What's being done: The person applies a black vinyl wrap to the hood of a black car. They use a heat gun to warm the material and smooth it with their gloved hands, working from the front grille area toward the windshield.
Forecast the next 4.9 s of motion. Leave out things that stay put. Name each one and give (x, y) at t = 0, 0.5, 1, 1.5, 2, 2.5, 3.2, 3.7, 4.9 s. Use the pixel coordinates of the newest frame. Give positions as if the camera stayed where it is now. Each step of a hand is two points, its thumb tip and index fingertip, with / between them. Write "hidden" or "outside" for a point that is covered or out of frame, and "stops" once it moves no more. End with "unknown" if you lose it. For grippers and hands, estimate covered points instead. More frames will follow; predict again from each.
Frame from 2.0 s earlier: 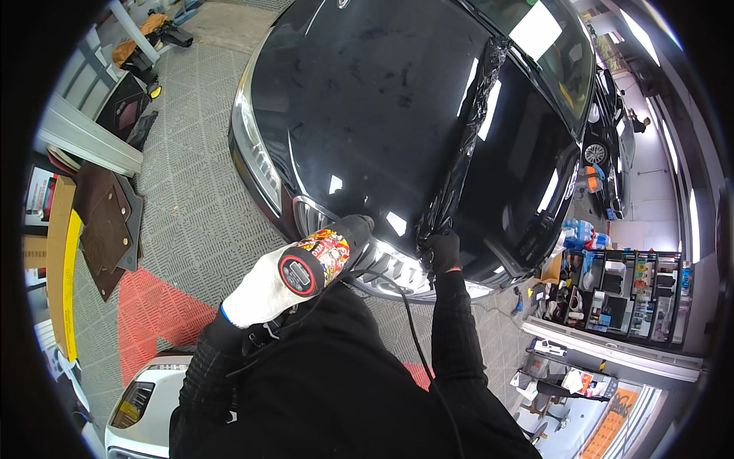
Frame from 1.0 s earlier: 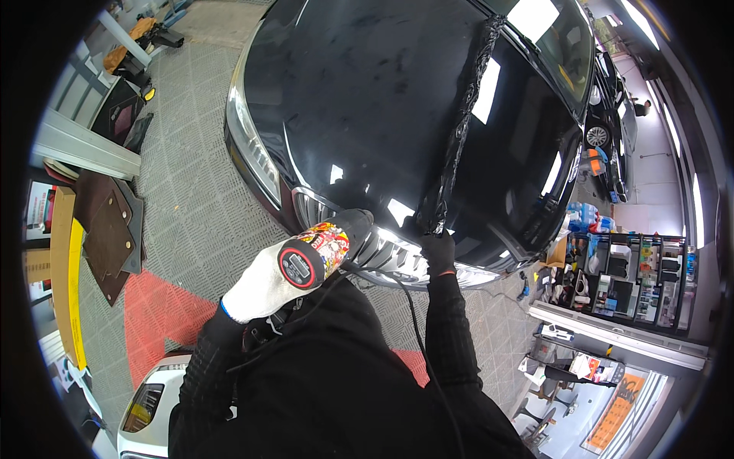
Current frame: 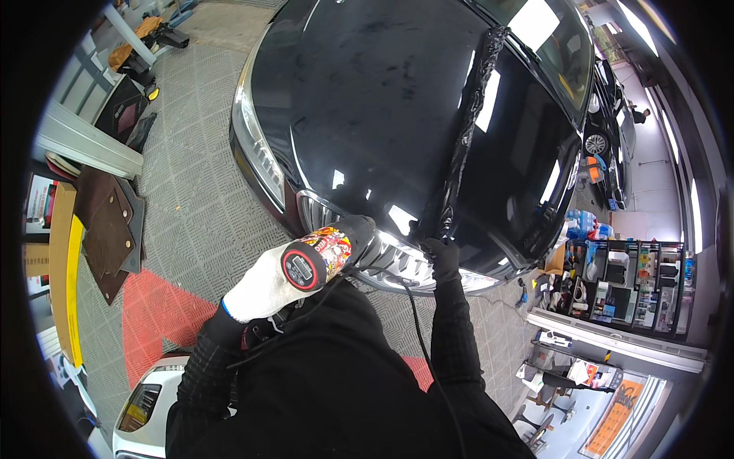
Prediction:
heat gun with colorful stickers: (328, 250) (325, 251) (332, 257) (334, 267) (333, 265) (333, 281) (329, 288) (332, 297) (349, 295)
crumpled black vinyl wrap: (468, 134) (463, 135) (463, 138) (465, 138) (465, 135) (466, 136) (467, 146) (465, 155) (471, 159)
left hand: (323, 291)/(318, 253) (316, 289)/(318, 256) (326, 297)/(323, 260) (327, 307)/(324, 276) (331, 303)/(326, 272) (326, 317)/(323, 289) (323, 322)/(319, 297) (324, 328)/(320, 299) (343, 324)/(334, 291)
right hand: (425, 238)/(421, 228) (421, 240)/(419, 236) (426, 236)/(420, 235) (422, 236)/(417, 230) (427, 243)/(420, 226) (432, 234)/(427, 234) (431, 251)/(440, 238) (437, 252)/(442, 243) (438, 247)/(440, 246)

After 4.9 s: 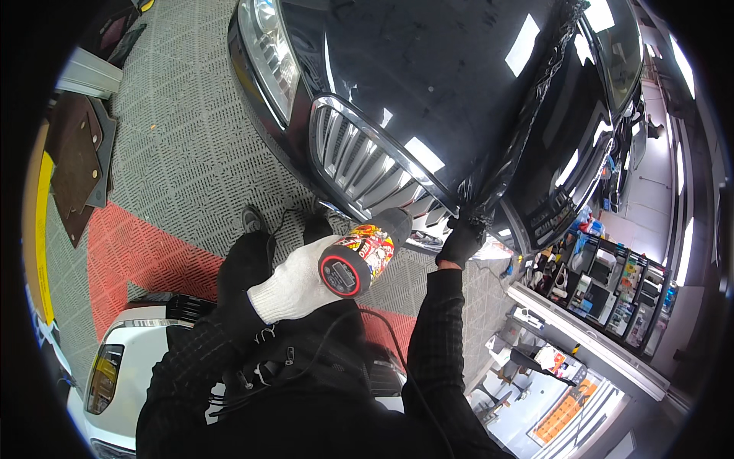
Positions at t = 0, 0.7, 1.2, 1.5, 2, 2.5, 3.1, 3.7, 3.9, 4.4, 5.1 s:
heat gun with colorful stickers: (367, 251) (363, 246) (365, 242) (368, 244) (365, 236) (357, 235) (361, 239) (353, 232) stops
crumpled black vinyl wrap: (526, 117) (526, 113) (526, 114) (525, 114) (532, 113) (527, 110) (528, 105) (532, 96) stops
left hand: (355, 291)/(344, 243) (354, 283)/(346, 243) (356, 282)/(348, 239) (360, 283)/(352, 239) (359, 277)/(349, 232) (351, 274)/(346, 234) (354, 278)/(347, 239) (346, 272)/(347, 235) (338, 262)/(337, 233) (321, 234)/(337, 227) (307, 221)/(331, 222)
right hand: (467, 205)/(469, 204) (464, 211)/(473, 203) (457, 211)/(464, 205) (455, 209)/(461, 202) (455, 214)/(470, 200) (456, 207)/(481, 192) (463, 214)/(490, 201) (462, 186)/(460, 185) (463, 188)/(460, 184) (462, 198)/(457, 196) (461, 200)/(456, 200)

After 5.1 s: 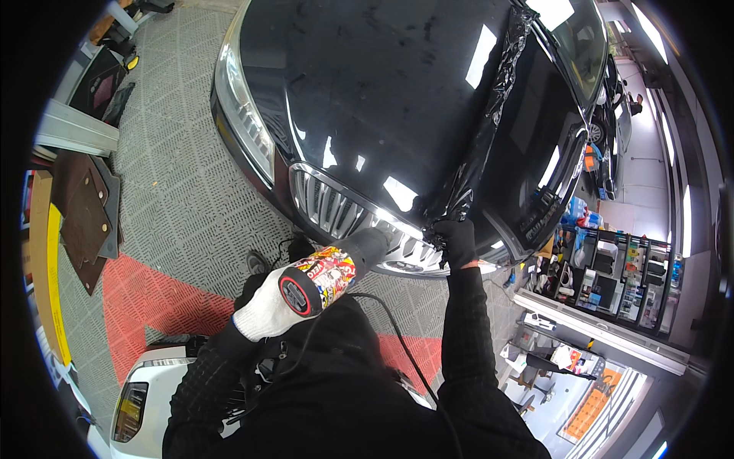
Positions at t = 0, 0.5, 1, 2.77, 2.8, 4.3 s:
heat gun with colorful stickers: (333, 270) (333, 274) (324, 278) (328, 263) (329, 263) (325, 256)
right hand: (435, 228)/(430, 229) (431, 219)/(428, 221) (429, 213)/(430, 213) (443, 203)/(437, 202) (443, 204)/(437, 203) (444, 202)/(442, 192)

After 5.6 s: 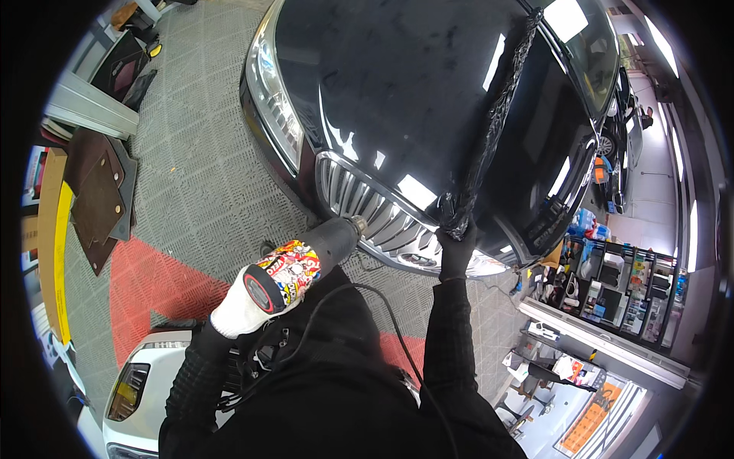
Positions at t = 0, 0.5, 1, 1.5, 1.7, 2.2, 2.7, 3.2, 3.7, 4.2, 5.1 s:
heat gun with colorful stickers: (300, 263) (290, 274) (292, 279) (294, 280) (298, 277) (313, 271) (322, 265) (326, 265) (335, 261) (341, 259) (342, 258)
left hand: (292, 299)/(295, 266) (287, 319)/(281, 274) (285, 318)/(287, 283) (279, 314)/(288, 280) (284, 309)/(294, 278) (269, 256)/(297, 259) (294, 262)/(312, 254) (283, 249)/(313, 253) (321, 290)/(324, 256) (329, 286)/(330, 256) (329, 283)/(329, 251)
right hand: (435, 228)/(464, 210) (457, 221)/(450, 206) (441, 220)/(447, 210) (449, 216)/(449, 209) (452, 216)/(449, 208) (429, 216)/(439, 208) (425, 220)/(438, 211) (441, 225)/(453, 215) (444, 227)/(459, 216) (443, 223)/(462, 215) (438, 222)/(457, 213)

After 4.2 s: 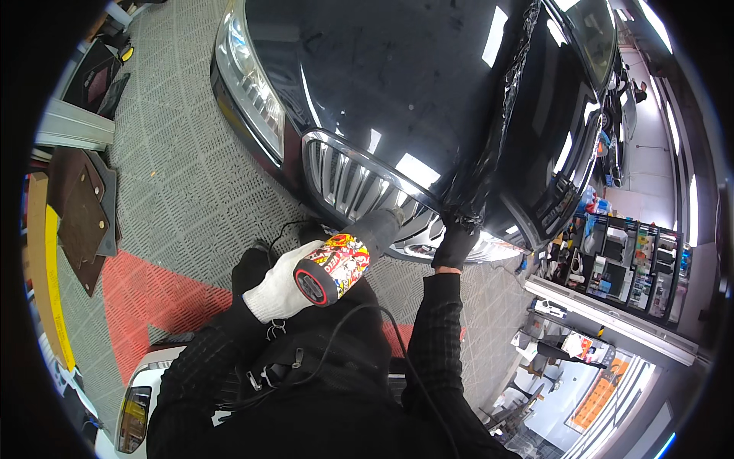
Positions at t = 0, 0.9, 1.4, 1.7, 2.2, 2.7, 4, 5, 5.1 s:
heat gun with colorful stickers: (345, 257) (346, 256) (337, 248) (316, 228) (328, 157) (334, 124) (327, 76) (384, 74) (381, 75)
crumpled black vinyl wrap: (506, 111) (505, 108) (514, 102) (508, 100) (524, 86) (517, 100) (511, 98) (517, 101) (517, 99)
left hand: (334, 289)/(331, 254) (334, 286)/(330, 249) (305, 246)/(323, 234) (284, 217)/(308, 213) (293, 141)/(314, 142) (301, 152)/(326, 132) (295, 91)/(301, 82) (348, 75)/(362, 70) (344, 76)/(357, 71)
right hand: (456, 207)/(474, 196) (450, 206)/(470, 194) (442, 227)/(454, 213) (458, 246)/(487, 234) (477, 180)/(477, 184) (477, 184)/(474, 191) (482, 165)/(479, 179) (486, 158)/(470, 187) (488, 156)/(470, 184)

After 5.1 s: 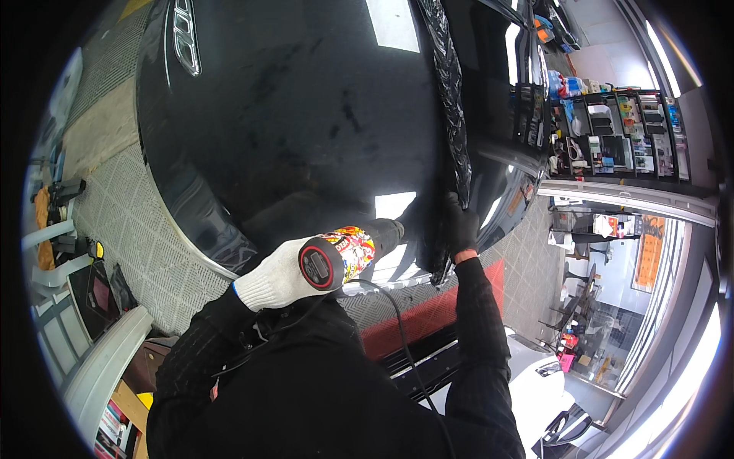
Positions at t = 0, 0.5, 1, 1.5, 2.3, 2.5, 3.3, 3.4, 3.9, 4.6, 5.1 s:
heat gun with colorful stickers: (349, 251) (345, 249) (343, 243) (337, 245) (311, 211) (321, 207) (335, 222) (335, 221) (333, 227) (315, 182) (316, 117)
crumpled black vinyl wrap: (453, 120) (453, 120) (452, 115) (454, 120) (450, 107) (449, 103) (455, 104) (454, 103) (451, 101) (445, 90) (452, 95)
left hand: (335, 287)/(329, 249) (334, 286)/(325, 252) (335, 278)/(326, 249) (325, 282)/(316, 244) (300, 247)/(291, 230) (313, 245)/(302, 229) (327, 268)/(311, 235) (326, 268)/(312, 234) (331, 271)/(316, 239) (311, 230)/(296, 219) (313, 163)/(315, 163)
right hand: (450, 192)/(446, 213) (449, 192)/(444, 216) (453, 193)/(444, 218) (447, 194)/(460, 195) (441, 158)/(457, 170) (440, 152)/(447, 170) (445, 153)/(448, 173) (446, 151)/(448, 173) (446, 148)/(441, 170) (441, 129)/(460, 127) (444, 129)/(458, 136)

